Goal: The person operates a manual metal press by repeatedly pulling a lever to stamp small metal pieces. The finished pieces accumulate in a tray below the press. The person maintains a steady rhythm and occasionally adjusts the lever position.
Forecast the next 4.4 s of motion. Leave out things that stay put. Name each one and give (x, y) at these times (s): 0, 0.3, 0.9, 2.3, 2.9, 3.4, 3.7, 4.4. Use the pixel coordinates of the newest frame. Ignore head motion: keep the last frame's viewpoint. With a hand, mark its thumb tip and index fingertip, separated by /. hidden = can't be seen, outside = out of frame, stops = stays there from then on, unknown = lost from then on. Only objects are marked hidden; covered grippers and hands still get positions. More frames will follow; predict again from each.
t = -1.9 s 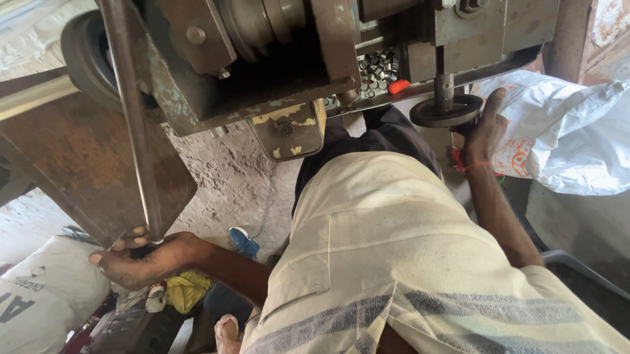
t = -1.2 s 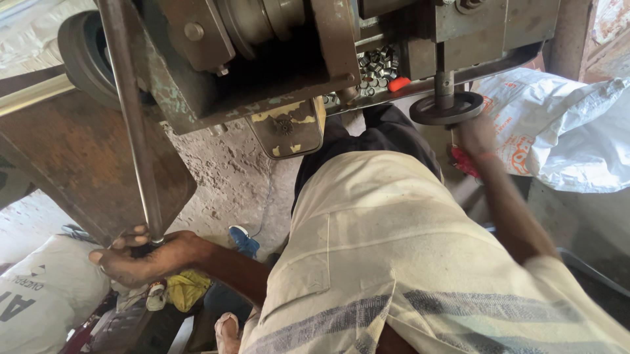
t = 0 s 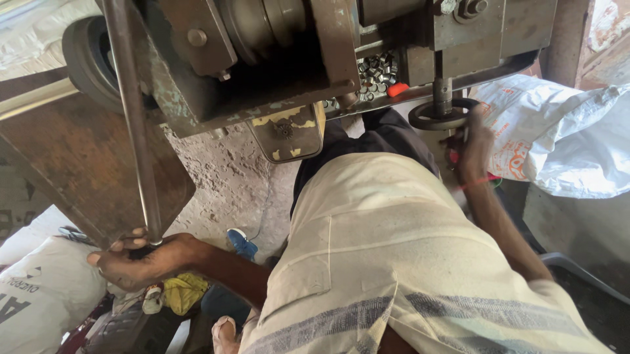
left hand: (96, 272)/(126, 245) (102, 277)/(129, 246) (125, 241)/(109, 247) (98, 267)/(127, 243) (100, 266)/(129, 247) (114, 267)/(120, 246) (94, 265)/(125, 244) (92, 265)/(126, 243)
right hand: (470, 112)/(446, 118) (506, 90)/(465, 106) (459, 115)/(453, 113) (503, 93)/(463, 106) (440, 121)/(435, 125) (437, 115)/(436, 112) (448, 123)/(438, 118) (505, 93)/(468, 114)

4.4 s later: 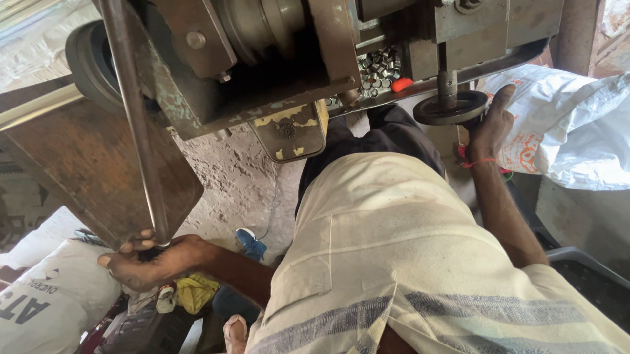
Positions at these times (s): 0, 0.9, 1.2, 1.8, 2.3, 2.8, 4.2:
left hand: (103, 269)/(135, 247) (111, 269)/(129, 254) (111, 272)/(138, 247) (109, 274)/(137, 251) (112, 271)/(139, 249) (129, 254)/(116, 250) (107, 271)/(138, 251)
right hand: (512, 88)/(475, 111) (426, 136)/(425, 135) (431, 128)/(433, 119) (468, 105)/(445, 120) (503, 99)/(471, 131) (455, 126)/(447, 126) (505, 90)/(464, 105)

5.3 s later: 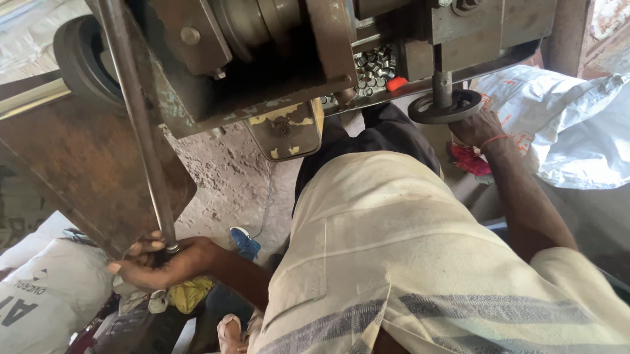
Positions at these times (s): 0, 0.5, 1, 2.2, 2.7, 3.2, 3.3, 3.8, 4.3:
left hand: (136, 259)/(113, 258) (99, 267)/(134, 249) (99, 266)/(133, 247) (103, 263)/(125, 246) (98, 264)/(128, 245) (103, 267)/(131, 247) (103, 267)/(131, 247) (103, 265)/(129, 248) (105, 265)/(137, 250)
right hand: (435, 116)/(435, 107) (443, 115)/(441, 107) (509, 87)/(468, 108) (428, 124)/(430, 121) (424, 119)/(419, 128) (508, 88)/(470, 114) (516, 88)/(481, 122) (460, 115)/(458, 119) (434, 123)/(436, 114)

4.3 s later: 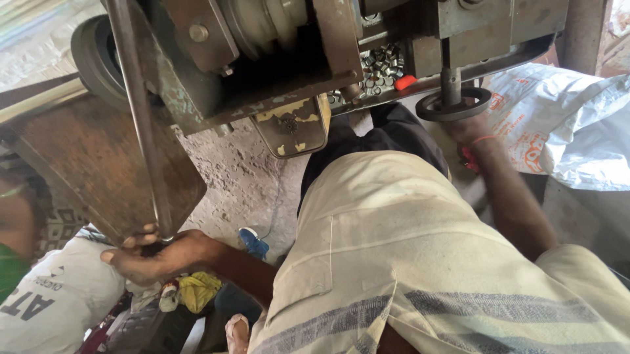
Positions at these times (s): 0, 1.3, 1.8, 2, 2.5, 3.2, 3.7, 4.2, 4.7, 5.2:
left hand: (109, 260)/(140, 245) (105, 256)/(134, 239) (117, 259)/(126, 242) (121, 261)/(127, 242) (101, 258)/(130, 242) (106, 258)/(137, 243) (108, 260)/(137, 242) (130, 265)/(130, 242) (99, 261)/(131, 241) (106, 256)/(136, 238)
right hand: (437, 121)/(439, 111) (441, 123)/(449, 105) (437, 134)/(432, 131) (441, 113)/(442, 108) (435, 116)/(436, 107) (515, 80)/(478, 111) (434, 118)/(432, 115) (440, 112)/(437, 105) (444, 114)/(443, 104) (512, 87)/(471, 105)

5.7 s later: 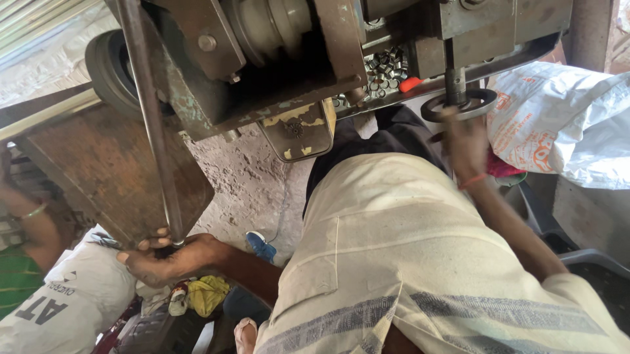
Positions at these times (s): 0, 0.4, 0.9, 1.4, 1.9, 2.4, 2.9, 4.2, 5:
left hand: (124, 264)/(146, 244) (132, 263)/(140, 246) (124, 270)/(147, 246) (117, 263)/(149, 246) (123, 268)/(150, 246) (129, 268)/(154, 247) (125, 265)/(155, 247) (127, 266)/(153, 246) (152, 249)/(130, 250)
right hand: (451, 109)/(446, 121) (454, 134)/(451, 134) (426, 129)/(430, 126) (475, 100)/(458, 118) (524, 83)/(488, 116) (475, 112)/(468, 120) (448, 116)/(450, 107) (463, 118)/(454, 127) (445, 117)/(443, 111)

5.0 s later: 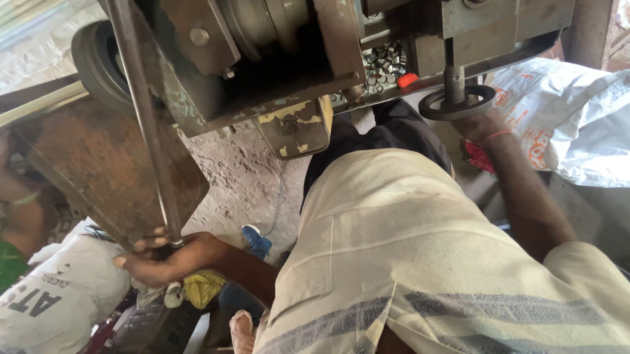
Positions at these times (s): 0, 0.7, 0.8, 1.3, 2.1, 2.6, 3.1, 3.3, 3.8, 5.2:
left hand: (149, 253)/(127, 254) (113, 268)/(146, 248) (116, 269)/(147, 247) (119, 271)/(148, 248) (147, 263)/(128, 248) (119, 258)/(141, 244) (119, 269)/(148, 246) (119, 267)/(150, 251) (134, 260)/(128, 245) (112, 267)/(142, 248)
right hand: (443, 115)/(441, 109) (487, 100)/(463, 109) (514, 92)/(477, 103) (489, 103)/(466, 118) (452, 113)/(452, 109) (443, 110)/(450, 100) (518, 87)/(476, 105) (524, 80)/(485, 111) (462, 116)/(461, 120) (518, 91)/(475, 106)

